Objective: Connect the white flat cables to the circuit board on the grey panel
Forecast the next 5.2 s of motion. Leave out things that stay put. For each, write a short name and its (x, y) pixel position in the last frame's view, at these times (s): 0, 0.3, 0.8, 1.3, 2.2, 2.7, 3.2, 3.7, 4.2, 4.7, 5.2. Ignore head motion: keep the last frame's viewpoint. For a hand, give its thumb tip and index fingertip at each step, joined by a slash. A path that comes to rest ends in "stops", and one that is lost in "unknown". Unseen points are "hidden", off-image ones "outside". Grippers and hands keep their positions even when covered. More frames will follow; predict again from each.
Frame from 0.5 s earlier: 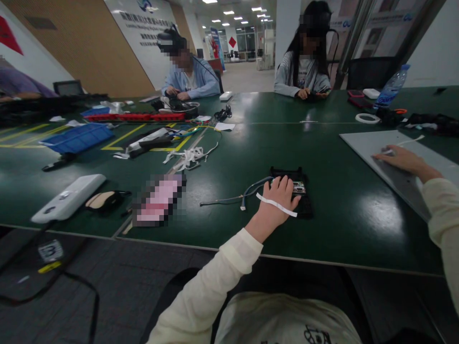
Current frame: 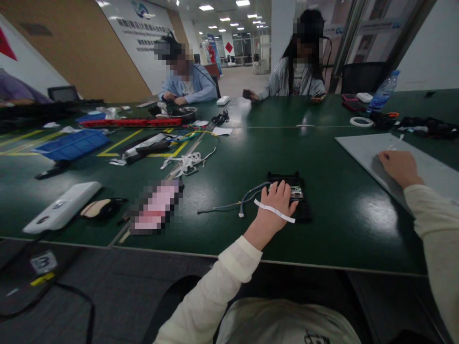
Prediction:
grey metal panel: (402, 177) (402, 175) (413, 184) (409, 205) (390, 268) (368, 301) hidden hidden (339, 264) (327, 255) (312, 237)
circuit board in black bracket with wires: (288, 195) (288, 196) (290, 200) (292, 215) (270, 206) (279, 217) (312, 217) (298, 209) (296, 209) (296, 209) (297, 205)
white tape strip: (275, 211) (274, 211) (274, 209) (261, 210) (215, 198) (232, 203) (272, 195) (262, 197) (202, 201) (215, 208) (263, 201)
white tape strip: (397, 140) (394, 140) (382, 152) (366, 167) (316, 204) (363, 183) (406, 190) (352, 170) (359, 168) (365, 173) (366, 176)
white flat ribbon cable: hidden hidden hidden (356, 174) (303, 212) (332, 195) (375, 190) (342, 179) (342, 177) (346, 183) (350, 183)
left hand: (297, 201)/(290, 186) (297, 202)/(290, 187) (298, 203)/(291, 188) (293, 215)/(285, 196) (267, 208)/(267, 179) (275, 221)/(276, 194) (306, 219)/(307, 196) (295, 212)/(295, 190) (232, 189)/(225, 179) (250, 201)/(239, 186) (298, 209)/(285, 183)
right hand: (380, 156)/(379, 157) (377, 159)/(383, 160) (384, 161)/(386, 162) (358, 182)/(358, 184) (316, 221)/(309, 220) (357, 198)/(351, 201) (398, 202)/(390, 204) (355, 194)/(348, 192) (355, 182)/(352, 184) (361, 190)/(359, 191) (359, 191)/(360, 192)

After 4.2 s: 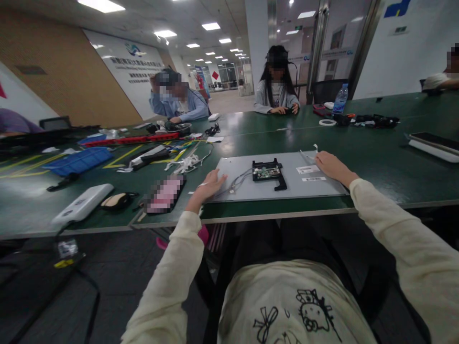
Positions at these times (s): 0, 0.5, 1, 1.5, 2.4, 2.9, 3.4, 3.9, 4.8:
white tape strip: (201, 186) (211, 187) (248, 179) (249, 179) (249, 186) (250, 187) (256, 191) (256, 192) (261, 190)
white tape strip: (316, 148) (319, 151) (321, 153) (320, 154) (317, 152) (316, 151) (310, 157) (309, 151) (300, 161)
white flat ribbon cable: (306, 157) (309, 161) (312, 160) (311, 160) (305, 166) (300, 170) (299, 177) (298, 178) (288, 183)
left hand: (224, 175)/(219, 170) (237, 179)/(229, 172) (274, 180)/(264, 166) (274, 179)/(264, 165) (275, 183)/(259, 162) (275, 181)/(263, 162) (288, 176)/(287, 190) (287, 180)/(284, 191) (281, 181)/(279, 186)

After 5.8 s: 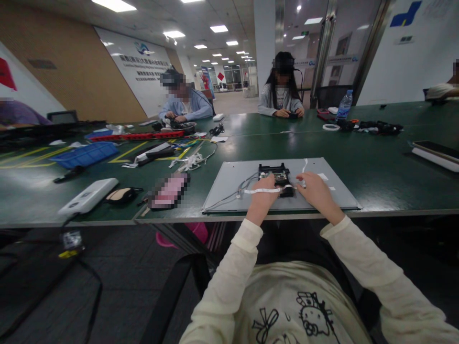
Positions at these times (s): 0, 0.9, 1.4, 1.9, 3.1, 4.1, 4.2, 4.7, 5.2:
white tape strip: (263, 190) (262, 196) (262, 199) (257, 189) (266, 171) stops
white tape strip: (305, 165) (299, 163) (292, 171) (290, 181) (285, 167) (285, 169) stops
left hand: (276, 187)/(274, 183) (272, 189)/(272, 184) (274, 190)/(273, 186) (282, 175)/(282, 171) (281, 168)/(281, 169) (280, 169)/(280, 170) stops
right hand: (298, 184)/(297, 180) (299, 182)/(293, 179) (302, 179)/(294, 176) (298, 184)/(291, 169) (288, 168)/(286, 163) (291, 174)/(288, 166) (292, 174)/(288, 166) (292, 175)/(290, 165) (283, 177)/(276, 168)

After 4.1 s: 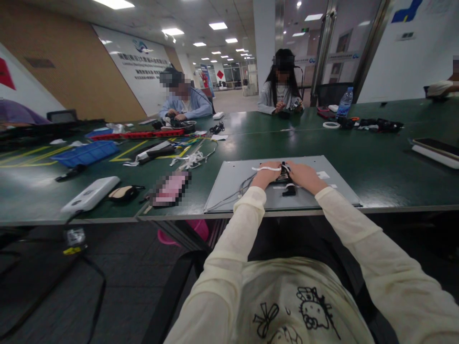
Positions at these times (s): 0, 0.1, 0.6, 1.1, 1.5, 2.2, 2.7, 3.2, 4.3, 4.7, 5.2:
white tape strip: (268, 168) (268, 168) (268, 167) (268, 170) (272, 154) (254, 158) (248, 177) (246, 174) (245, 177) (246, 176) (246, 181)
left hand: (280, 167)/(281, 168) (280, 167)/(280, 168) (279, 168)/(280, 169) (280, 170)/(280, 169) (279, 166)/(278, 168) (247, 183)/(247, 174) (246, 185)/(250, 173) (249, 187)/(253, 179) (250, 182)/(253, 180) (251, 182)/(253, 178) (259, 184)/(264, 181)
right hand: (291, 171)/(288, 164) (292, 172)/(288, 164) (292, 173)/(290, 162) (283, 174)/(276, 165) (288, 164)/(284, 164) (271, 169)/(269, 170) (258, 187)/(257, 190) (256, 189)/(253, 191) (253, 204)/(251, 192) (255, 204)/(252, 193) (259, 206)/(256, 199)

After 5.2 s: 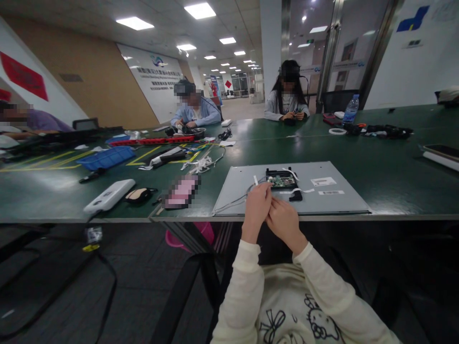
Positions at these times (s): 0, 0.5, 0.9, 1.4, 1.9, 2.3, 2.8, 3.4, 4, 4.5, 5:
left hand: (267, 188)/(272, 185) (268, 190)/(272, 191) (267, 190)/(271, 192) (267, 190)/(271, 193) (268, 193)/(272, 195) (268, 204)/(271, 199) (274, 210)/(277, 206) (279, 220)/(283, 208) (282, 218)/(280, 204) (279, 217)/(281, 207) (283, 210)/(285, 202)
right hand: (266, 210)/(264, 203) (267, 210)/(264, 199) (266, 210)/(263, 199) (267, 210)/(264, 199) (266, 213)/(263, 201) (271, 219)/(264, 202) (281, 216)/(275, 209) (313, 207)/(313, 195) (314, 207)/(314, 195) (314, 207)/(316, 196) (318, 197)/(321, 196)

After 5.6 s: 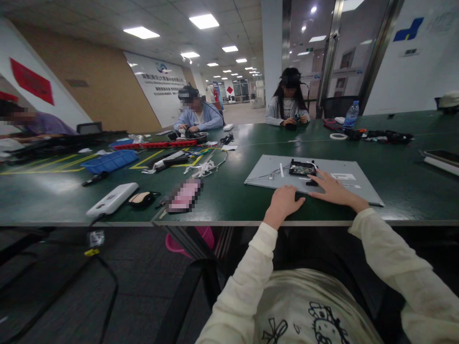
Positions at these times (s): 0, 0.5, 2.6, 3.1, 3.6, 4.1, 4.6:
grey metal panel: (312, 179) (346, 168) (383, 167) stops
circuit board in black bracket with wires: (303, 170) (334, 159) hidden (361, 156) (345, 153) (329, 151) (291, 176)
left hand: (304, 199)/(297, 192) (308, 194)/(306, 187) (306, 195)/(305, 190) (306, 196)/(305, 191) (306, 195)/(305, 190) (305, 193)/(306, 190) (305, 194)/(308, 186)
right hand: (311, 192)/(310, 176) (326, 173)/(337, 159) unknown

